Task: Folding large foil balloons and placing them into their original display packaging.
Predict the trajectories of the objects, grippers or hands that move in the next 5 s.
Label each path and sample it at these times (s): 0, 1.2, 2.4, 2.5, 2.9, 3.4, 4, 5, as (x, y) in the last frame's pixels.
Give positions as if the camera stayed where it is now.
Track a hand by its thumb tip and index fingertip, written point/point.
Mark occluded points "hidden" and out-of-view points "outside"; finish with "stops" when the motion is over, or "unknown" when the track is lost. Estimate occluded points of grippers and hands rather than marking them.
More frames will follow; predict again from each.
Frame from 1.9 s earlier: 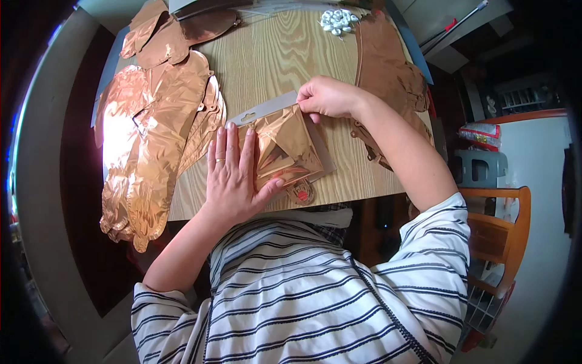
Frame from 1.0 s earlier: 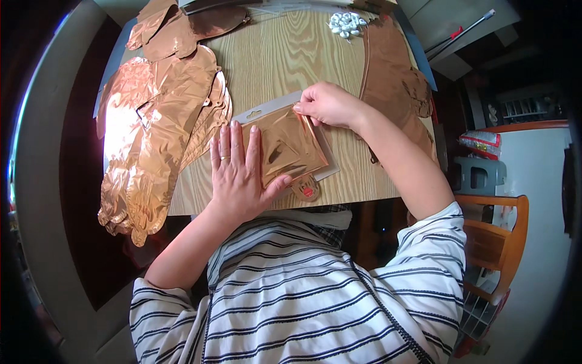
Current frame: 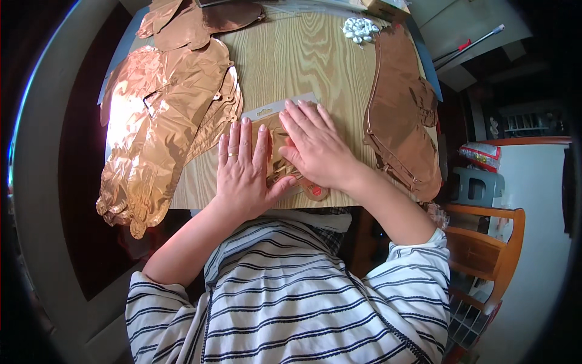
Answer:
copper foil balloon: (280, 151) (276, 147) (295, 87) (305, 85) (302, 85) (294, 88) stops
grey cardboard backing card: (274, 108) (267, 109) (292, 39) (302, 35) (302, 31) (296, 35) (235, 131) (235, 131)
left hand: (291, 177)/(261, 127) (289, 169)/(264, 123) (294, 95)/(282, 61) (311, 96)/(302, 62) (307, 96)/(291, 59) (290, 97)/(275, 62) (270, 65)/(265, 54) (256, 65)/(262, 61)
right hand: (283, 148)/(285, 109) (284, 153)/(289, 110) (305, 93)/(322, 62) (303, 95)/(319, 61) (305, 96)/(319, 62) (304, 92)/(320, 62) (305, 91)/(315, 62) (305, 76)/(310, 58)

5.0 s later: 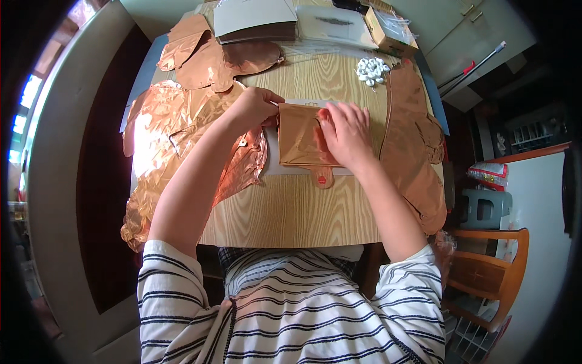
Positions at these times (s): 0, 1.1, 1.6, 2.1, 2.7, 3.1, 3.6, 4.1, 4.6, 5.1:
copper foil balloon: (309, 136) (316, 154) (313, 164) (317, 171) (315, 178) (314, 179) (311, 181) (309, 181) (307, 185) (303, 175)
left hand: (276, 110)/(281, 105) (280, 123)/(276, 127) (281, 141)/(281, 141) (280, 148)/(277, 150) (279, 155)/(274, 157) (278, 156)/(274, 159) (277, 157)/(272, 159) (273, 165)/(270, 159) (268, 175)/(261, 150) (274, 167)/(271, 147)
right hand: (323, 123)/(327, 105) (296, 120)/(301, 126) (296, 129)/(302, 133) (292, 132)/(297, 136) (279, 145)/(281, 148) (275, 146)/(280, 146) (273, 143)/(277, 145) (269, 145)/(275, 147) (269, 148)/(272, 145) (268, 134)/(270, 127)

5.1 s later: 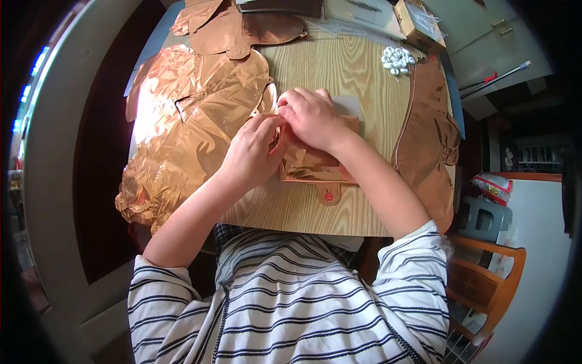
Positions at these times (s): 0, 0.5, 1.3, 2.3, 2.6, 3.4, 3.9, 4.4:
copper foil balloon: (315, 157) (314, 147) (336, 153) (343, 151) (343, 152) (336, 153) (332, 138) (327, 143)
left hand: (284, 144)/(283, 123) (306, 160)/(301, 114) (323, 165)/(320, 116) (341, 153)/(348, 113) (340, 148)/(345, 110) (289, 146)/(315, 111) (315, 102)/(318, 108) (309, 98)/(308, 109)
right hand: (281, 108)/(285, 101) (329, 145)/(333, 113) (383, 135)/(382, 108) (376, 177)/(368, 181) (370, 166)/(363, 172) (375, 172)/(369, 158) (384, 130)/(378, 126) (378, 113)/(376, 90)

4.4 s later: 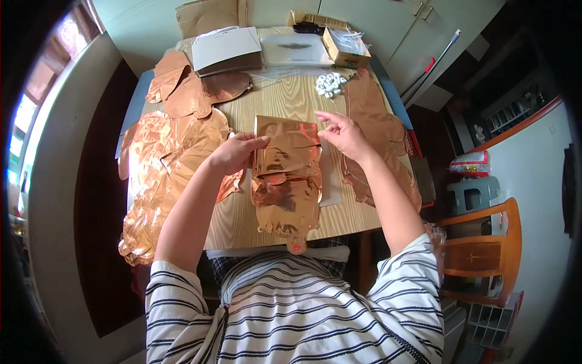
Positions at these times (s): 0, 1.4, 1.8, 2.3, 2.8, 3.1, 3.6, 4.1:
copper foil balloon: (287, 168) (308, 169) (303, 174) (285, 171) (283, 170) (288, 171) (275, 176) (274, 173)
left hand: (265, 136)/(267, 145) (264, 138)/(256, 129) (274, 128)/(283, 109) (259, 147)/(257, 126) (269, 126)/(268, 107) (281, 170)/(277, 156) (205, 170)/(202, 155) (247, 206)/(249, 185)
right hand: (323, 132)/(315, 115) (339, 196)/(331, 198) (310, 237)/(301, 235) (305, 227)/(312, 199) (302, 193)/(311, 175) (306, 207)/(323, 200) (253, 241)/(252, 227) (301, 196)/(304, 193)

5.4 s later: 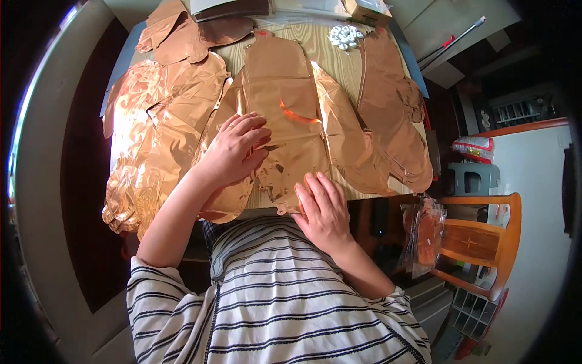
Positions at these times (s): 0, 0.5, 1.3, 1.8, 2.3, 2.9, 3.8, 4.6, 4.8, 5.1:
left hand: (263, 151)/(268, 131) (262, 156)/(268, 135) (268, 158)/(272, 137) (274, 160)/(278, 136) (275, 160)/(279, 136) (302, 161)/(311, 147) (308, 171)/(329, 141) (306, 166)/(329, 137) stops
right hand: (297, 216)/(300, 185) (359, 190)/(357, 190) (368, 187)/(364, 187) (367, 188)/(359, 193) (358, 188)/(355, 188) (358, 189)/(357, 189) (330, 200)/(330, 186) (330, 175)/(334, 149) stops

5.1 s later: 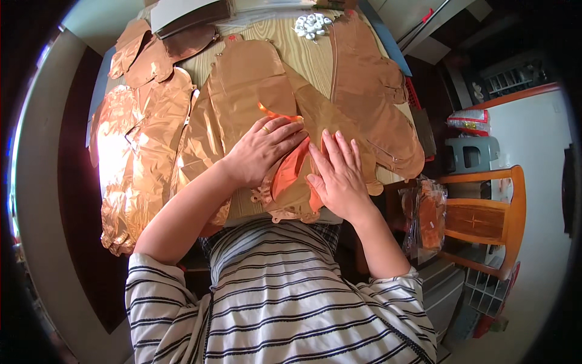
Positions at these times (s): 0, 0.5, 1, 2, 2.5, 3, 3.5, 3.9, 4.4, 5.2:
left hand: (285, 167)/(305, 134) (290, 153)/(309, 132) (296, 160)/(313, 145) (283, 175)/(304, 151) (286, 173)/(302, 147) (285, 166)/(300, 135) (251, 130)/(248, 107) (254, 136)/(251, 109) stops
right hand: (309, 177)/(313, 142) (308, 181)/(314, 145) (315, 204)/(318, 168) (310, 200)/(306, 186) (314, 199)/(309, 185) (312, 205)/(309, 185) (306, 127)/(303, 108) (293, 123)/(289, 100) (337, 119)/(347, 114) (286, 198)/(296, 194)

